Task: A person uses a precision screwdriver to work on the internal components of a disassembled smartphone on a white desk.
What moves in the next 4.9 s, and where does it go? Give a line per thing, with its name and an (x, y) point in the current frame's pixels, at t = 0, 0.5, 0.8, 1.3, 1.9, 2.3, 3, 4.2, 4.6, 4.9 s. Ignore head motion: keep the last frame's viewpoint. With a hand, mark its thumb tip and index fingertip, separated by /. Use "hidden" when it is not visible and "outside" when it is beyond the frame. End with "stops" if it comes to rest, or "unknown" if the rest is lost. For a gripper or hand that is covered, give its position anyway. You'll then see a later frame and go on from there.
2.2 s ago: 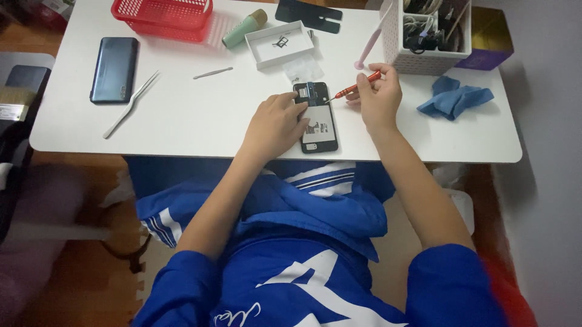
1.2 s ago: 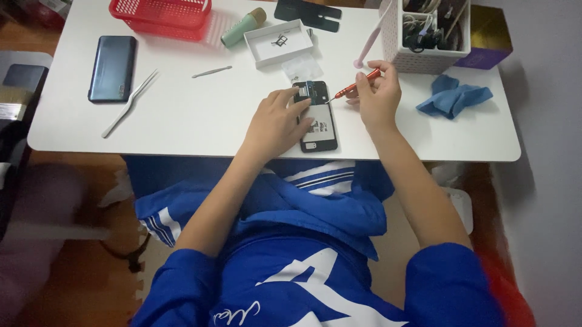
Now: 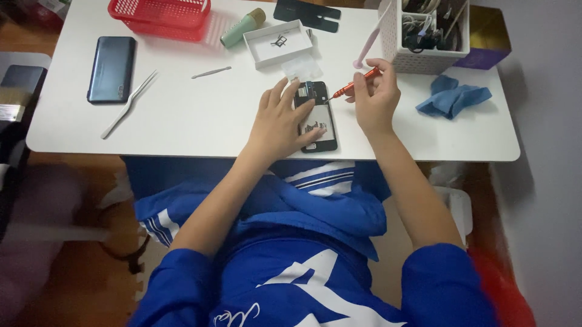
orange precision screwdriver: (354, 84) (354, 85) (351, 86) (337, 84) (332, 86) (334, 85) (333, 81) (318, 59) (314, 71) (315, 72)
left hand: (323, 129)/(312, 105) (323, 131)/(312, 103) (322, 130)/(312, 104) (321, 129)/(304, 92) (320, 127)/(302, 90) (320, 127)/(302, 91) (319, 127)/(299, 93) (300, 109)/(285, 98) (289, 95)/(287, 97) (283, 95)/(283, 100)
right hand: (358, 75)/(366, 64) (357, 76)/(365, 65) (350, 76)/(357, 62) (333, 70)/(332, 54) (329, 73)/(331, 50) (332, 71)/(330, 53) (331, 74)/(332, 46) (315, 48)/(326, 37) (309, 59)/(321, 46) (315, 59)/(326, 48)

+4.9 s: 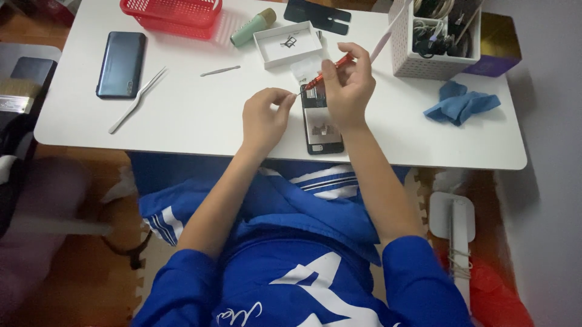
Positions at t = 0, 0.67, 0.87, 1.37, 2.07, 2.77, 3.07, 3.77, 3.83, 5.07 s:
orange precision screwdriver: (326, 74) (333, 128) (335, 130) (340, 135) (357, 128) (335, 76) (331, 80) (321, 86) (321, 86) (314, 81)
left hand: (292, 96)/(292, 101) (286, 108)/(297, 110) (289, 112)/(302, 115) (290, 117)/(303, 120) (271, 108)/(318, 109) (331, 149)/(324, 134) stops
right hand: (326, 61)/(337, 50) (341, 128)/(366, 134) (340, 132)/(368, 138) (349, 138)/(377, 147) (362, 133)/(387, 138) (330, 70)/(337, 46) (328, 71)/(333, 48) (318, 76)/(321, 53) (318, 76)/(320, 53) (315, 70)/(308, 46)

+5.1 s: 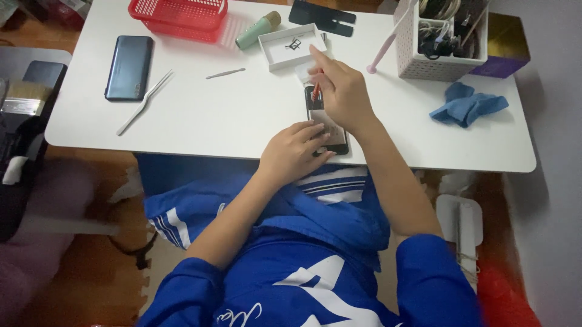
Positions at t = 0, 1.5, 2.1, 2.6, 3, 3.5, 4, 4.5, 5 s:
orange precision screwdriver: (317, 84) (333, 70) (321, 63) (327, 61) (338, 66) (332, 70) stops
left hand: (333, 151)/(327, 137) (333, 151)/(326, 137) (333, 152)/(326, 138) (332, 152)/(324, 139) (319, 134)/(316, 136) (324, 139)/(319, 137) stops
right hand: (319, 73)/(312, 50) (331, 58)/(334, 46) (319, 54)/(322, 48) (327, 51)/(331, 45) (340, 49)/(347, 34) (332, 54)/(340, 43) (330, 54)/(337, 43) stops

